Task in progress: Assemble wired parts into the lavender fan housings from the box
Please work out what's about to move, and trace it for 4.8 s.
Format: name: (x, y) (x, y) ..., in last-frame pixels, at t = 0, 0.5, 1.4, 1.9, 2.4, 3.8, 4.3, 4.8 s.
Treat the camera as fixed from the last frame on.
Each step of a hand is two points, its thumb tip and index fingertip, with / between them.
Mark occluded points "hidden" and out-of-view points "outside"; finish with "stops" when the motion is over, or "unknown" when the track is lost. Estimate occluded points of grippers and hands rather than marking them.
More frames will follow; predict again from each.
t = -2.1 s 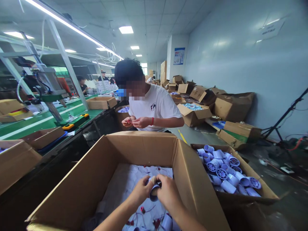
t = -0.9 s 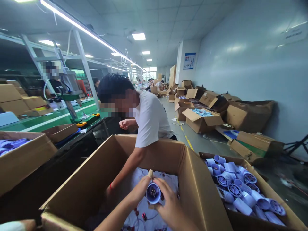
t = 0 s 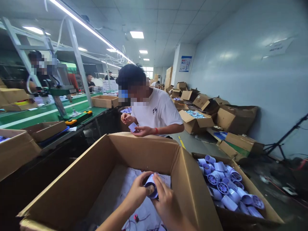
lavender fan housing: (152, 187) (147, 182) hidden hidden hidden hidden hidden hidden
lavender fan housing: hidden hidden hidden hidden hidden (144, 193) (142, 196) (137, 182)
small red wired part: hidden hidden hidden hidden hidden (157, 180) (161, 181) (159, 187)
left hand: (150, 191)/(154, 175) (150, 180)/(152, 170) (130, 197)/(129, 197) unknown
right hand: (155, 193)/(150, 177) (147, 191)/(147, 173) (174, 217)/(168, 221) unknown

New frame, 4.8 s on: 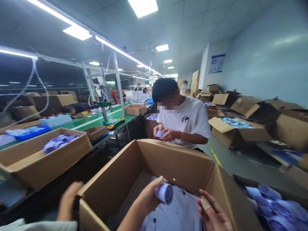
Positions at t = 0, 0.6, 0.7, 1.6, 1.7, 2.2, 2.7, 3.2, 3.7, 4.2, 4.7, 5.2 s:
lavender fan housing: (164, 193) (161, 181) (163, 184) (165, 188) (165, 189) (171, 193) (180, 210) (178, 204) (183, 204) (185, 205) (190, 210) (191, 210)
small red wired part: (191, 208) (187, 219) (189, 220) (187, 220) (187, 220) (183, 219) (184, 211) (177, 202) (183, 204) hidden hidden hidden
left hand: (165, 177)/(167, 184) (157, 174)/(162, 175) (160, 172)/(164, 175) (169, 191)/(166, 179) (169, 190)/(165, 178) (168, 200)/(170, 181) (174, 209)/(183, 202) (181, 211)/(180, 192) (183, 213)/(181, 190) (188, 206)/(186, 193) (180, 208)/(193, 191) (187, 212)/(187, 192)
right hand: (204, 202)/(201, 193) (187, 225)/(184, 214) (187, 224)/(185, 213) (183, 224)/(180, 216) (182, 225)/(179, 217) (181, 224)/(176, 214) (189, 213)/(181, 209) (185, 216)/(184, 198) (183, 211)/(185, 193) (190, 213)/(183, 194) (191, 218)/(185, 199) (193, 218)/(188, 199)

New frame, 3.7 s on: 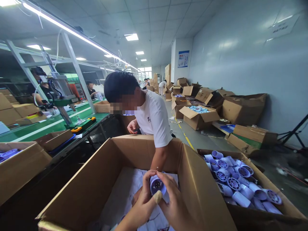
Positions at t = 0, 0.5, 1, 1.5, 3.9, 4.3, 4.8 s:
lavender fan housing: (157, 185) (160, 186) (164, 189) (165, 188) hidden hidden hidden
lavender fan housing: hidden hidden hidden hidden hidden (152, 203) (147, 195)
left hand: (157, 193)/(156, 175) (162, 186)/(160, 176) (156, 190)/(166, 172) (162, 191)/(162, 175) (148, 193)/(146, 194) (163, 186)/(162, 191) (154, 177)/(156, 182)
right hand: (157, 192)/(158, 176) (165, 191)/(157, 177) (165, 194)/(159, 181) (167, 194)/(161, 180) (176, 224)/(170, 216) (169, 195)/(160, 184) (163, 191)/(165, 200)

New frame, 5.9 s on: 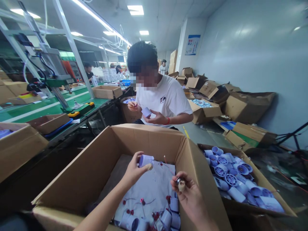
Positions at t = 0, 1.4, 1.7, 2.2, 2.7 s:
lavender fan housing: (146, 162) (158, 180) (159, 184) (160, 190) (156, 192)
small red wired part: (178, 182) (164, 182) (161, 184) hidden hidden
left hand: (151, 165)/(146, 155) (157, 179)/(159, 171) (159, 183)/(162, 178) (161, 189)/(164, 186) (159, 191)/(166, 187)
right hand: (181, 185)/(179, 176) (162, 185)/(162, 179) (160, 186)/(156, 182) (165, 188)/(160, 176) (168, 186)/(159, 182)

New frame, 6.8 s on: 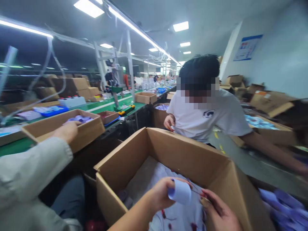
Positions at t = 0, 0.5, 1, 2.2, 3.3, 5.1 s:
lavender fan housing: (180, 191) (177, 191) (174, 176) (181, 187) (188, 205) (186, 201)
small red wired part: (203, 194) (206, 197) (210, 206) (205, 217) (188, 208) hidden
left hand: (176, 192)/(189, 186) (177, 191)/(186, 185) (181, 190)/(175, 166) (180, 194)/(183, 176) (188, 205)/(189, 199) (187, 197)/(195, 195)
right hand: (202, 199)/(201, 192) (207, 198)/(204, 189) (205, 210)/(203, 197) (198, 222)/(197, 207) (196, 212)/(189, 212) (187, 204)/(189, 188)

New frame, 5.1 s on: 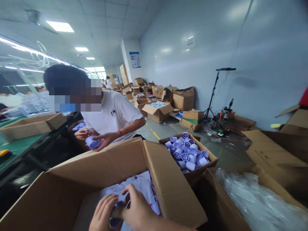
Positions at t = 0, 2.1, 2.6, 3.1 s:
right hand: (120, 215)/(120, 195) (152, 210)/(142, 205) (151, 198)/(144, 199) (145, 196)/(140, 200)

